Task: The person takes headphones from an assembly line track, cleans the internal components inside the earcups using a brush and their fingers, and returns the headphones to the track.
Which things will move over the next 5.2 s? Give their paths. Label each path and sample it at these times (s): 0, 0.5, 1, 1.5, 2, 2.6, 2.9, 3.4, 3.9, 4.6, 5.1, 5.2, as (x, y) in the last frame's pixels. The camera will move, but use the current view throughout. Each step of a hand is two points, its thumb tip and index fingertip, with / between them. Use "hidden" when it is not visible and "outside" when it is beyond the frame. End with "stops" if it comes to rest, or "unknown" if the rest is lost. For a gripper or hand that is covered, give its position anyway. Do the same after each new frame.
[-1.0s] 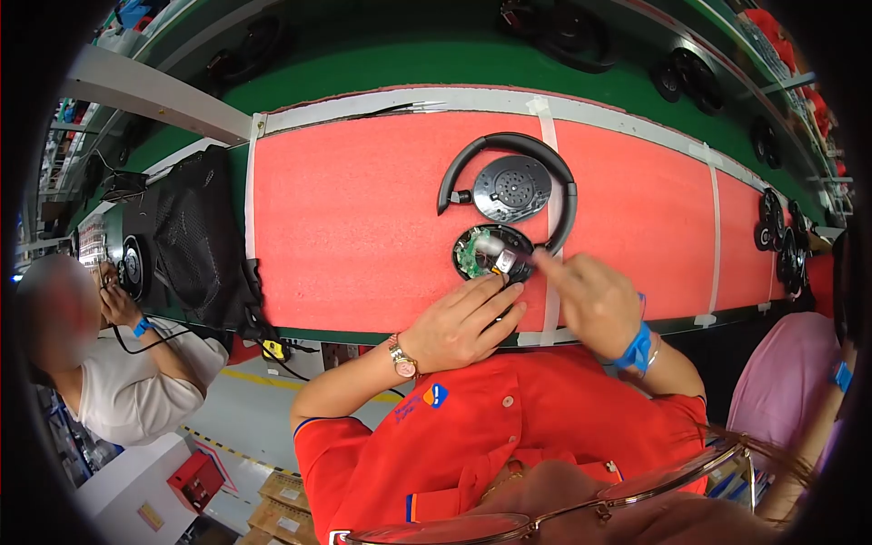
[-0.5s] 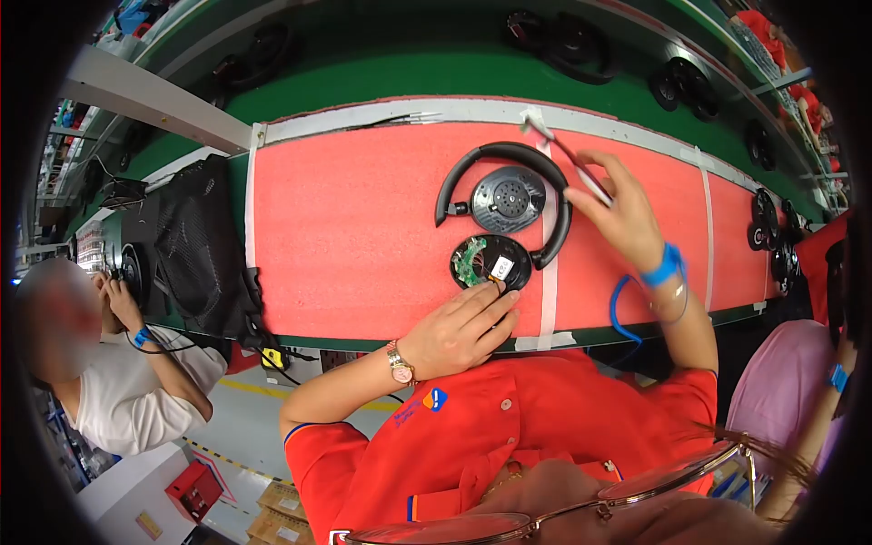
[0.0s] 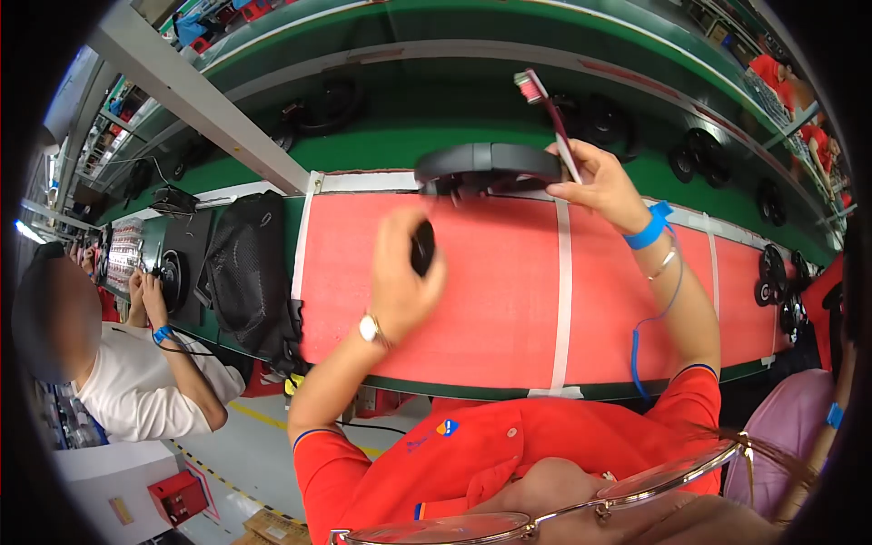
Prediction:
toothbrush with purple and white handle: (556, 125) (495, 102) (502, 107) (486, 97) (476, 108) (589, 209) (606, 227) (566, 318) (556, 300) (535, 321) (538, 318) (540, 314)
black headphones with open earcup: (490, 169) (455, 91) (448, 92) (582, 104) stops
black headphones with open earcup: (322, 108) (322, 108) (322, 108) (322, 108) (359, 91) (510, 222) (550, 274) stops
round black earcup cover: (422, 248) (378, 124) hidden hidden hidden hidden hidden hidden hidden hidden hidden hidden
round black earcup cover: hidden (289, 135) (289, 135) (293, 137) (325, 179) (409, 283) (459, 313) (523, 350) (507, 360) stops
left hand: (434, 252)/(427, 215) (396, 114)/(380, 112) (468, 100)/(442, 87) (324, 120)/(304, 101) (323, 113)/(323, 101) (404, 292)/(431, 260) (464, 346)/(475, 336) (513, 365)/(527, 355) (514, 359)/(529, 343) (515, 358)/(529, 342) unknown
right hand: (547, 187)/(542, 157) (492, 133)/(500, 116) (482, 107)/(487, 110) (474, 128)/(486, 108) (468, 144)/(471, 127) (571, 227)/(560, 237) (602, 254)/(601, 242) (597, 321)/(582, 305) (584, 330)/(561, 305) (579, 338)/(556, 313) (585, 336)/(562, 309) (578, 337)/(555, 312)

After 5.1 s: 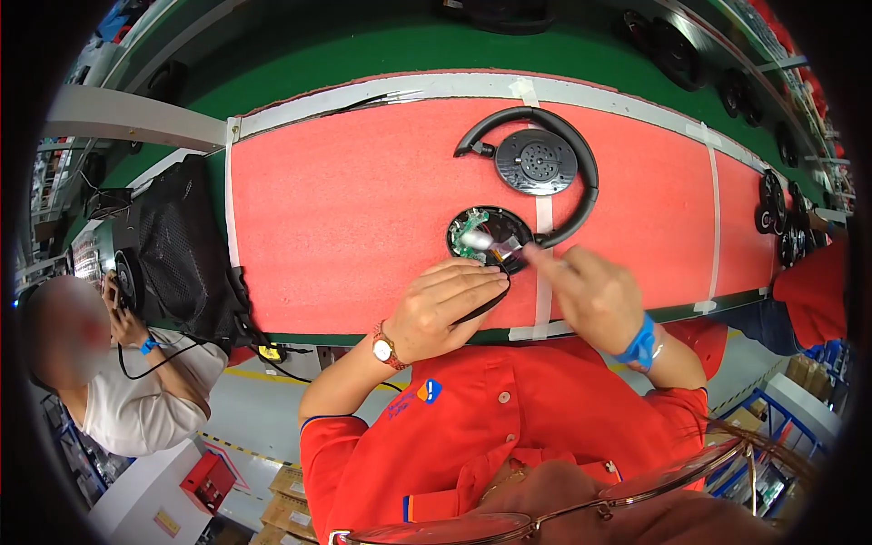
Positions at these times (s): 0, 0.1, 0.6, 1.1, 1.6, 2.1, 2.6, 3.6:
toothbrush with purple and white handle: (512, 249) (514, 245) (536, 232) (571, 85) (414, 36) outside outside (815, 135)
black headphones with open earcup: (524, 193) (524, 193) (525, 193) (511, 172) (371, 54) (340, 7) (341, 17) (359, 12)
round black earcup cover: (479, 300) (479, 300) (481, 300) (477, 289) (275, 71) hidden hidden hidden
right hand: (572, 269)/(542, 238) (564, 271)/(533, 243) (578, 261)/(558, 229) (567, 127)/(559, 123) (434, 55)/(422, 41) outside/(380, 3) unknown

